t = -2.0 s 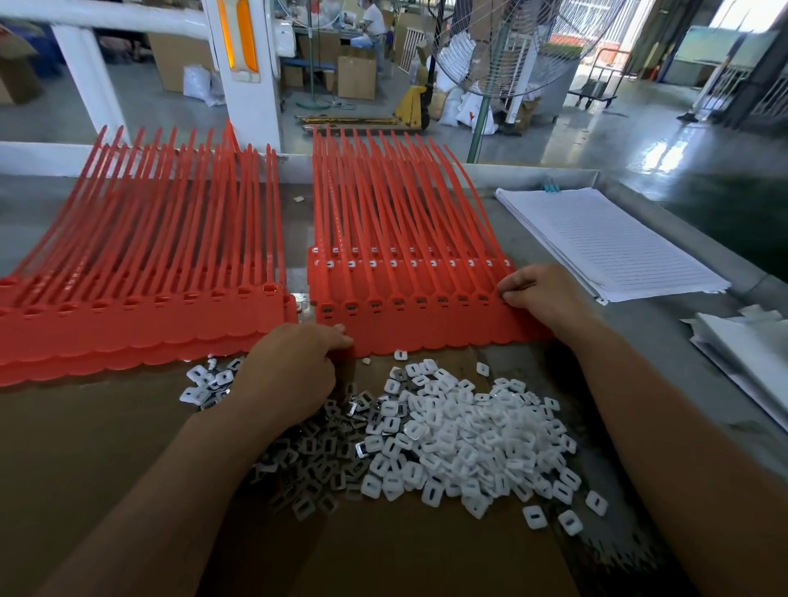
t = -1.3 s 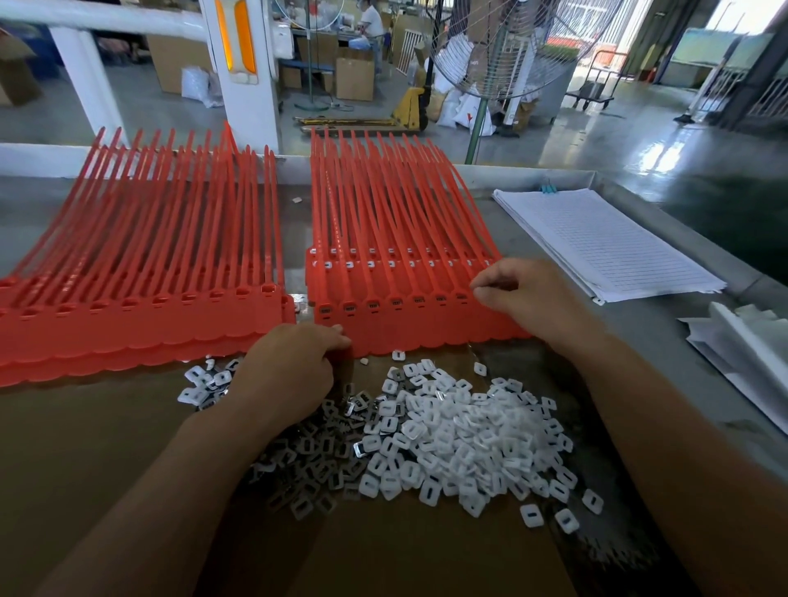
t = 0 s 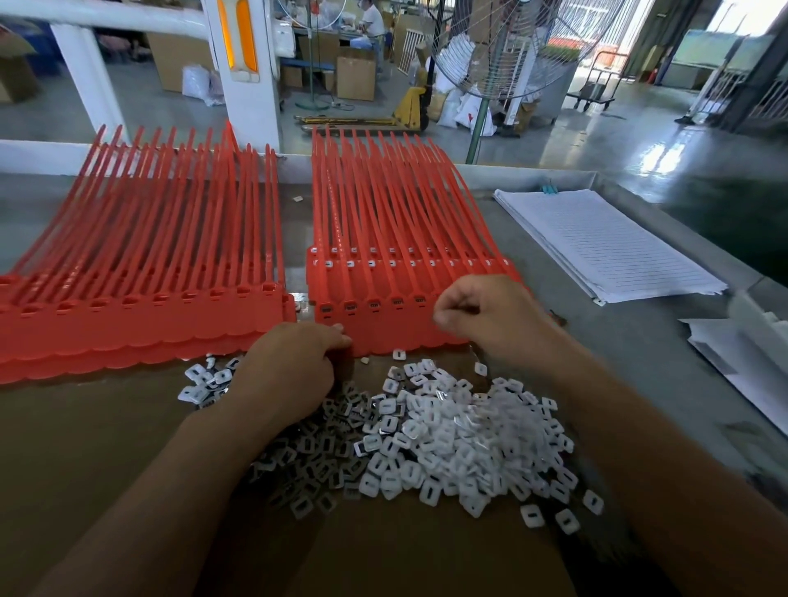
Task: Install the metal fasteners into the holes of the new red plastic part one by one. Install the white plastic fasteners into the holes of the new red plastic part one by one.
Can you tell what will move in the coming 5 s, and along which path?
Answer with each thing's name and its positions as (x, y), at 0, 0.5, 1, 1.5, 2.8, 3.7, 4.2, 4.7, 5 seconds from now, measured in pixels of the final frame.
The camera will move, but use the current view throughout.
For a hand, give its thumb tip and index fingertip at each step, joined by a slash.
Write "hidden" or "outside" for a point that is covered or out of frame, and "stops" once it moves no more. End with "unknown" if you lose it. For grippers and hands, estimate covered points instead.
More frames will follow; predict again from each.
small metal fastener: (436, 319) (525, 286) (518, 293) (520, 292) (525, 291) (525, 291) (525, 291) hidden hidden
white plastic fastener: hidden hidden hidden hidden hidden hidden (447, 379) (427, 333) (376, 309)
left hand: (315, 347)/(354, 317) (314, 347)/(351, 318) (315, 347)/(352, 317) (316, 347)/(353, 317) (318, 345)/(356, 315) (318, 347)/(356, 316) (319, 347)/(356, 315) (327, 342)/(359, 316) (336, 346)/(356, 336)
right hand: (428, 314)/(429, 319) (525, 282)/(518, 291) (519, 292)/(513, 298) (517, 292)/(514, 288) (479, 358)/(484, 356) (435, 385)/(430, 376) (439, 372)/(436, 373) (422, 337)/(413, 321) (369, 306)/(363, 304)

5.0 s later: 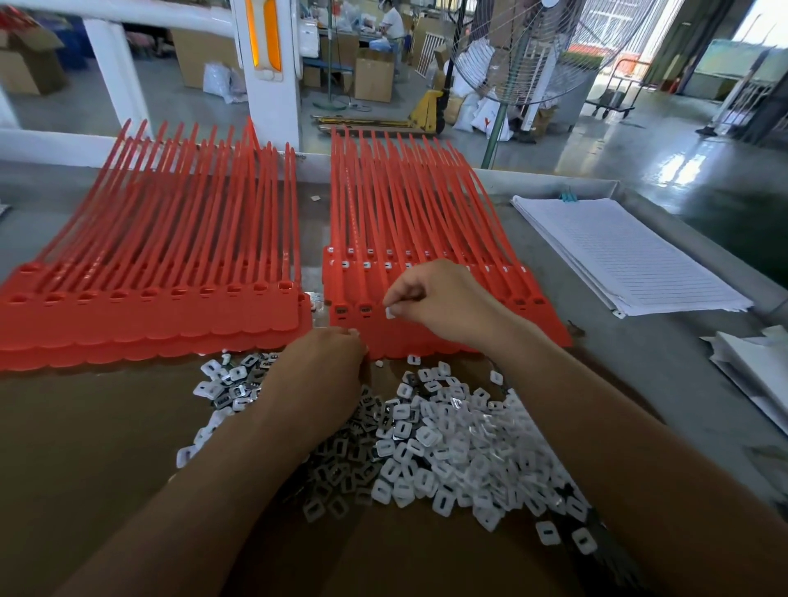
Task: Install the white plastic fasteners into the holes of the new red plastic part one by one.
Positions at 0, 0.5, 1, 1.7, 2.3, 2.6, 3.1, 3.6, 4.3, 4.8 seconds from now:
white plastic fastener: (390, 313) (340, 310) stops
white plastic fastener: hidden hidden hidden hidden hidden (450, 389) (450, 352) (413, 321) (364, 310) (365, 309)
right hand: (384, 310)/(377, 307) (341, 306)/(334, 308) (339, 306)/(341, 295) (363, 311)/(359, 305) (452, 371)/(448, 364) (442, 397)/(438, 380) (439, 339)/(439, 351) (405, 320)/(400, 317) (359, 309)/(349, 306) (355, 311)/(366, 291)

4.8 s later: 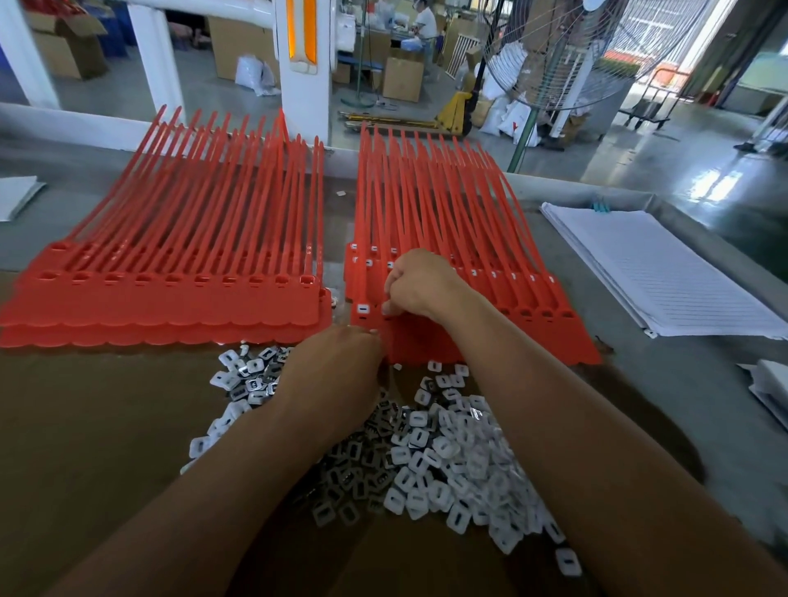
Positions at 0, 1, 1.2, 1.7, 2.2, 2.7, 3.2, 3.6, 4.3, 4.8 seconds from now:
white plastic fastener: hidden hidden hidden (474, 393) (470, 369) (415, 307) (409, 311) stops
right hand: (375, 310)/(387, 291) (467, 368)/(464, 362) (472, 388)/(471, 380) (467, 387)/(467, 390) (468, 366)/(457, 364) (411, 297)/(408, 301) (408, 306)/(404, 300) (400, 308)/(409, 297) (426, 325)/(423, 316) (446, 409)/(433, 394)

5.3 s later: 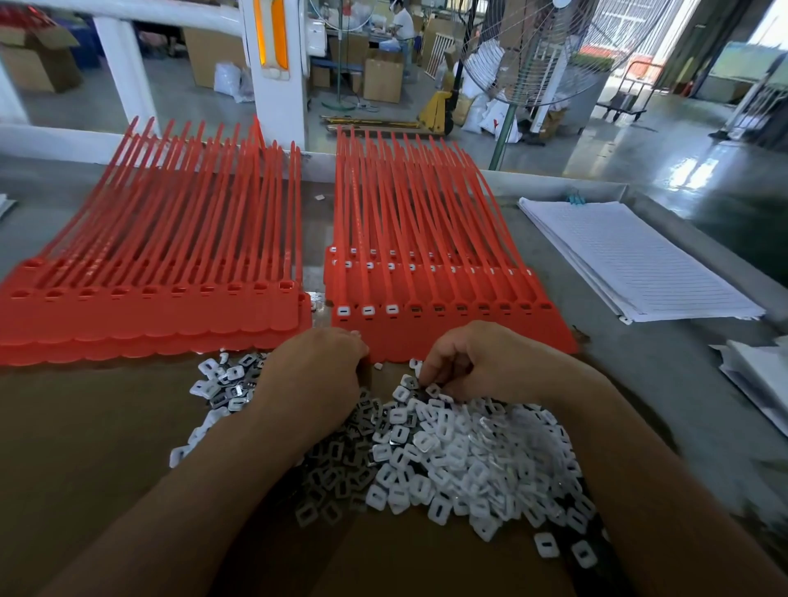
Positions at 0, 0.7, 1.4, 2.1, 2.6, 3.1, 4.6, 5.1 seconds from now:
white plastic fastener: (433, 389) (441, 350) (422, 313) (413, 310) (411, 310) (411, 312) (416, 307) (416, 307)
right hand: (434, 392)/(414, 389) (437, 352)/(437, 347) (418, 313)/(412, 308) (410, 306)/(402, 304) (407, 307)/(402, 303) (404, 312)/(408, 305) (457, 394)/(453, 392) (458, 381)/(459, 381)

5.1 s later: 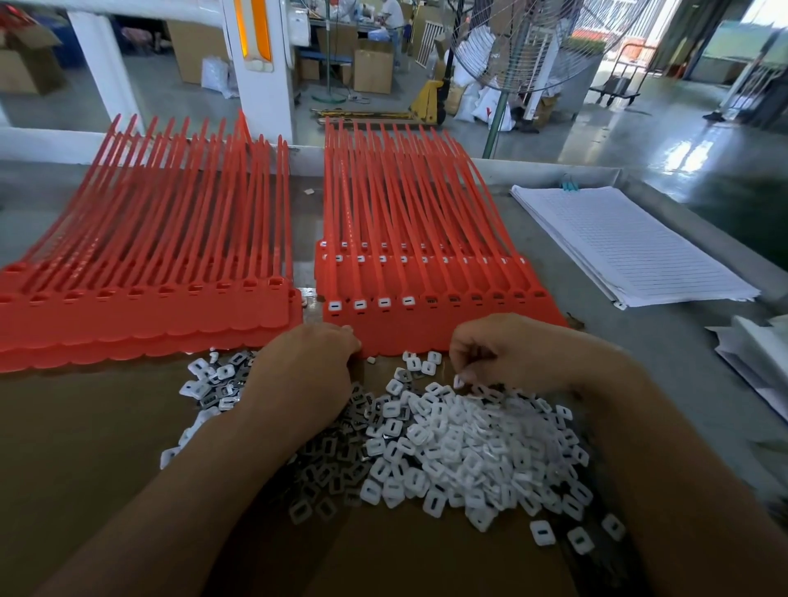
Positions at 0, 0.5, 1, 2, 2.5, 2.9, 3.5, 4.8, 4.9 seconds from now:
white plastic fastener: (459, 382) (454, 315) (433, 300) stops
white plastic fastener: hidden hidden hidden hidden hidden hidden (479, 386) (472, 302) (466, 295)
right hand: (453, 376)/(453, 377) (445, 311)/(442, 305) (431, 290)/(424, 291) (421, 303)/(425, 293) (428, 301)/(428, 288) (441, 310)/(426, 295) (476, 393)/(461, 381) (463, 303)/(460, 296) (459, 292)/(453, 285)

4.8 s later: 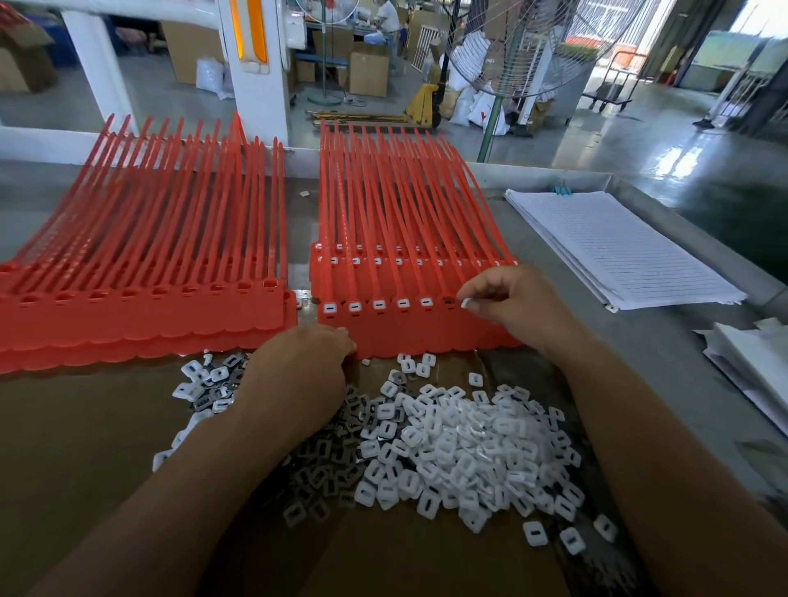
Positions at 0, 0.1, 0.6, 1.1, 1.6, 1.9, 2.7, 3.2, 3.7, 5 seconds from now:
white plastic fastener: (467, 303) (460, 296) (446, 303) stops
white plastic fastener: hidden hidden hidden hidden hidden hidden (455, 390) (459, 337) (512, 273) (468, 302)
right hand: (457, 304)/(455, 297) (453, 294)/(448, 286) (444, 300)/(438, 297) (440, 306)/(441, 291) (446, 297)/(440, 291) (450, 303)/(441, 292) (461, 395)/(441, 390) (450, 336)/(451, 337) (513, 255)/(509, 274) (461, 301)/(464, 290)

